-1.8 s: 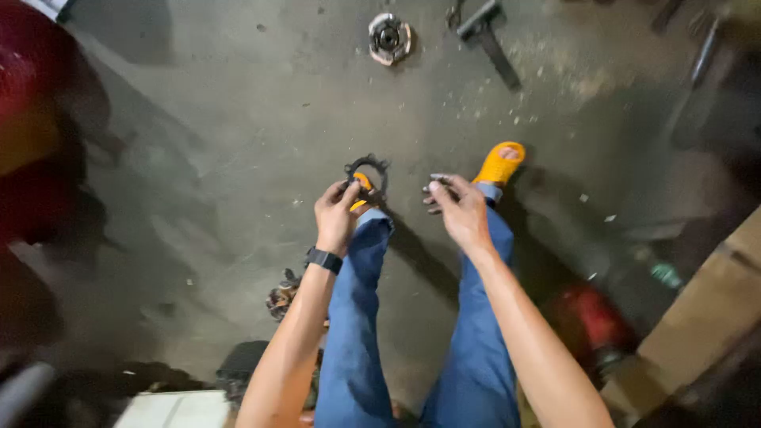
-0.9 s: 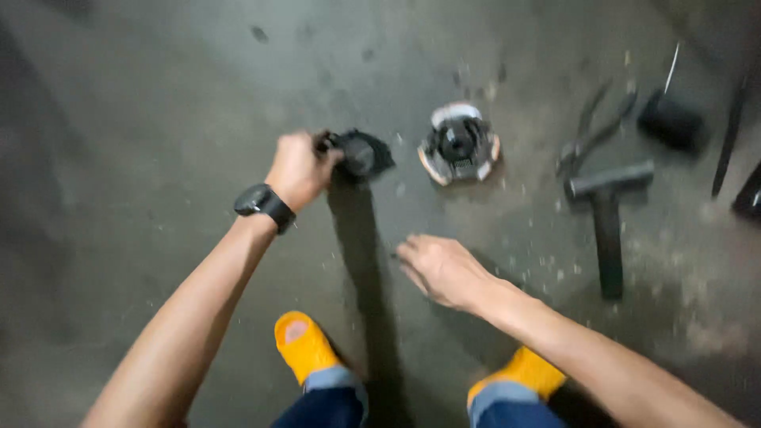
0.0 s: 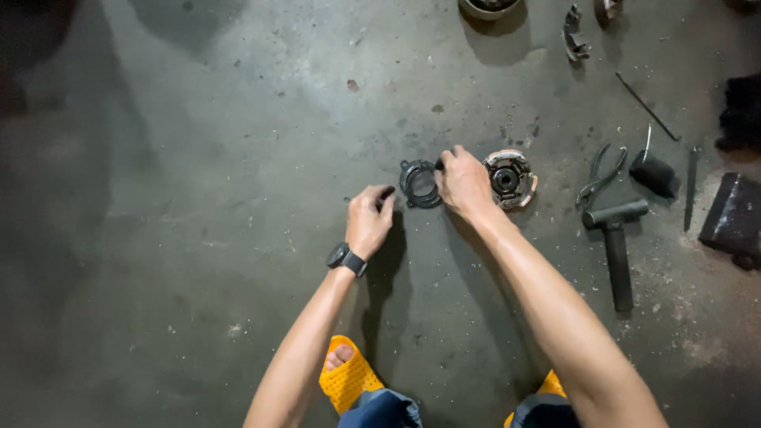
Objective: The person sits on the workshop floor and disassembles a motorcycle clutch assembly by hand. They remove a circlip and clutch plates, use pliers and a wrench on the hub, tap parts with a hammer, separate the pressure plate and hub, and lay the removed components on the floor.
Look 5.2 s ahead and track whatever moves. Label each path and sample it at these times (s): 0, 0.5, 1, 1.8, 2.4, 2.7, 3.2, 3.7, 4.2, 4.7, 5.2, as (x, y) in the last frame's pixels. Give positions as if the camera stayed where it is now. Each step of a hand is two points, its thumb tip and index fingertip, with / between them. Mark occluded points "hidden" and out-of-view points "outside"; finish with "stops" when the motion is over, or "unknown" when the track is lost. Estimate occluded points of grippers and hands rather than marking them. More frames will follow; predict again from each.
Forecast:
dark three-eared ring plate: (420, 184) (420, 184) (422, 191) (451, 206) (496, 207) (497, 204) (504, 203) (515, 207) stops
dark three-eared ring plate: (421, 182) (414, 246) stops
thin steel ring: (420, 185) (401, 193) (382, 200) (364, 210) stops
metal pliers with curved handles: (599, 177) (599, 177) (599, 177) (599, 177) (599, 177) (599, 177) (599, 177) (599, 177) (589, 186) (551, 238) (567, 213)
left hand: (389, 195)/(388, 187) (402, 183)/(394, 176) (362, 197)/(352, 190) (418, 222)/(428, 211) (480, 239)/(479, 238) (469, 204)/(459, 200) (475, 204)/(456, 204) (479, 208)/(459, 206) (473, 214)/(464, 206) (478, 204)/(456, 206) (478, 202)/(455, 205)
right hand: (436, 174)/(446, 166) (437, 208)/(443, 201) (425, 181)/(439, 166) (473, 203)/(475, 181) (530, 210)/(522, 208) (523, 202)/(518, 202) (525, 193)/(532, 196) (535, 195)/(536, 189) (581, 197)/(591, 208) (545, 228)/(547, 218) (544, 199)/(545, 193)

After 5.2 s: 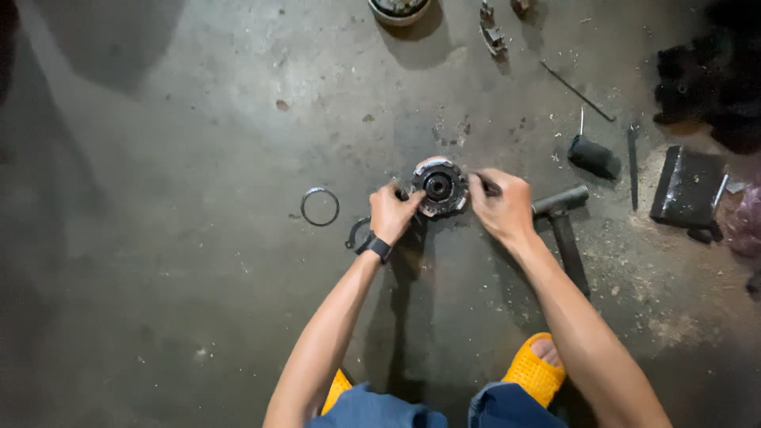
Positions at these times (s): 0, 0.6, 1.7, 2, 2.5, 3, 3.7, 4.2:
dark three-eared ring plate: (366, 237) (366, 237) (366, 237) (366, 237) (366, 237) (374, 231) (409, 220) (444, 192)
thin steel ring: (320, 207) (328, 205) (430, 196) (431, 191) (446, 183) (446, 183) (446, 183) hidden
metal pliers with curved handles: (487, 185) (525, 201) stops
left hand: (422, 190)/(403, 195) (321, 189)/(316, 184) (410, 203)/(409, 200) (411, 195)/(397, 196) (368, 199)/(364, 188) (363, 224)/(352, 222) (382, 213)/(384, 215) (404, 195)/(399, 196)
right hand: (472, 177)/(474, 172) (491, 189)/(493, 181) (451, 200)/(448, 202) (449, 193)/(465, 194) (471, 186)/(477, 177) (450, 200)/(449, 193) (440, 228)/(431, 203) (467, 182)/(464, 188)

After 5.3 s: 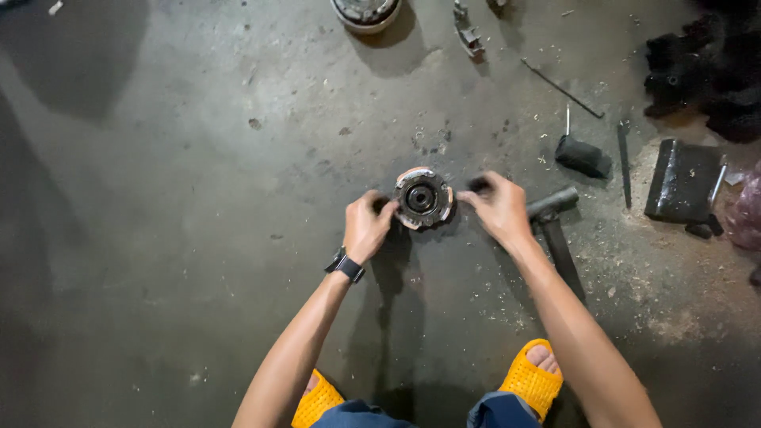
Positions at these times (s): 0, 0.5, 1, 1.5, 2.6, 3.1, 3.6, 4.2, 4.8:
round three-shoe clutch assembly: (422, 197) (422, 197) (422, 197) (422, 197) (422, 197) (422, 197) (418, 189) (408, 186) (415, 185)
dark three-eared ring plate: (422, 199) (422, 199) (422, 199) (422, 199) (422, 199) (422, 199) (418, 190) (408, 187) (415, 186)
metal pliers with curved handles: hidden (501, 203) (557, 200) (489, 182) (415, 219) (466, 205) (466, 216) (435, 235) (435, 225)
left hand: (393, 202)/(385, 201) (416, 142)/(427, 132) (418, 151)/(423, 133) (390, 180)/(388, 169) (395, 209)/(390, 204) (365, 204)/(367, 196) (411, 211)/(407, 208) (407, 201)/(406, 203) (410, 202)/(405, 202)
right hand: (462, 195)/(475, 187) (485, 239)/(500, 226) (546, 188)/(539, 192) (480, 194)/(469, 213) (416, 224)/(420, 233) (464, 209)/(464, 210) (464, 228)/(468, 234) (431, 243)/(434, 244) (431, 231)/(437, 235)

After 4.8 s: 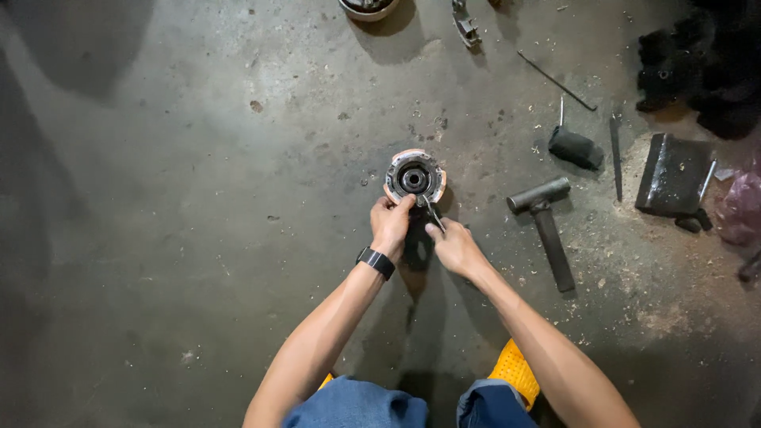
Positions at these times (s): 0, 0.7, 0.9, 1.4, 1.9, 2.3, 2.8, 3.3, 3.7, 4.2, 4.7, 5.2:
round three-shoe clutch assembly: (415, 178) (417, 182) (417, 182) (417, 182) (417, 182) (417, 182) (420, 181) (420, 182) (430, 186) (430, 188) (431, 190) (427, 184)
dark three-eared ring plate: (415, 180) (417, 182) (417, 182) (417, 182) (417, 182) (417, 182) (420, 182) (420, 183) (430, 188) (430, 189) (432, 191) (427, 185)
metal pliers with curved handles: (435, 219) (437, 220) (438, 221) (437, 220) (436, 221) (435, 223) (438, 221) (456, 229) (457, 231) (458, 224) (459, 224) (451, 215)
left hand: (410, 196)/(405, 196) (370, 183)/(363, 179) (368, 183)/(359, 177) (364, 183)/(364, 174) (411, 202)/(408, 195) (418, 201)/(415, 194) (416, 215)/(421, 199) (414, 217)/(419, 196) (410, 225)/(423, 207) (413, 228)/(424, 209) (415, 231)/(426, 212) (410, 225)/(423, 205)
right hand: (431, 225)/(436, 229) (432, 226)/(440, 233) (432, 226)/(439, 230) (432, 226)/(437, 228) (429, 228)/(437, 233) (429, 230)/(436, 232) (433, 228)/(439, 230) (450, 234)/(452, 239) (458, 218)/(463, 236) (451, 215)/(455, 226) (457, 220)/(469, 222) (451, 217)/(462, 223)

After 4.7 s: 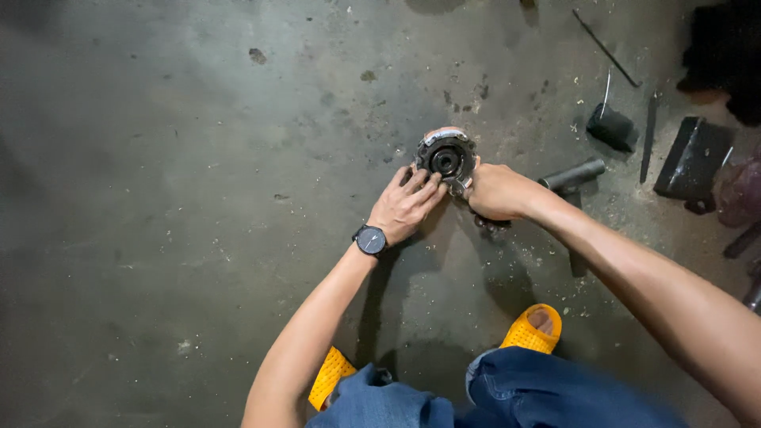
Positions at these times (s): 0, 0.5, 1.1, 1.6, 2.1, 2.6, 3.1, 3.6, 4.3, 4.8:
round three-shoe clutch assembly: (446, 159) (440, 153) (432, 153) (432, 153) (432, 153) (432, 153) (432, 153) (431, 154) (429, 147) (422, 140)
dark three-eared ring plate: (446, 160) (440, 154) (432, 153) (432, 153) (432, 153) (432, 153) (432, 153) (430, 155) (428, 149) (421, 141)
metal pliers with curved handles: (470, 196) (465, 187) (478, 193) (474, 195) (440, 170) (432, 183) (431, 181) (474, 197) (474, 191) (460, 198)
left hand: (428, 204)/(443, 184) (421, 197)/(438, 177) (419, 106)/(418, 96) (434, 80)/(438, 65) (413, 150)/(411, 142) (422, 175)/(417, 166) (419, 174)/(416, 165) (445, 172)/(406, 112) (416, 178)/(408, 174) (415, 154)/(408, 158)
right hand: (469, 192)/(478, 194) (466, 189)/(475, 195) (468, 200)/(465, 203) (468, 201)/(460, 208) (438, 172)/(436, 178) (434, 186)/(436, 197) (432, 184)/(432, 203) (483, 189)/(466, 210) (468, 201)/(459, 215) (460, 207)/(457, 221)

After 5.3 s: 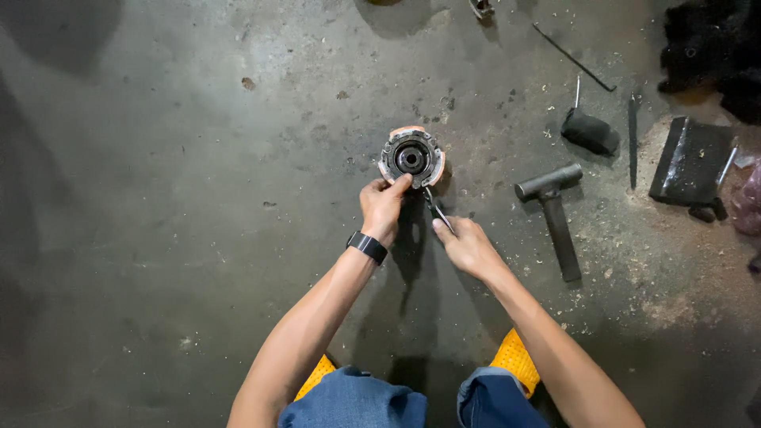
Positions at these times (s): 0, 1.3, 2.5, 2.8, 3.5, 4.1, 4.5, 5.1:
left hand: (407, 177)/(404, 180) (395, 182)/(382, 186) (419, 180)/(418, 176) (423, 184)/(421, 177) (412, 195)/(419, 183) (408, 209)/(422, 190) stops
right hand: (436, 223)/(443, 231) (440, 215)/(447, 220) (437, 218)/(446, 223) (437, 219)/(445, 222) (441, 227)/(451, 231) (455, 202)/(461, 221) (452, 198)/(449, 211) (445, 199)/(451, 215)

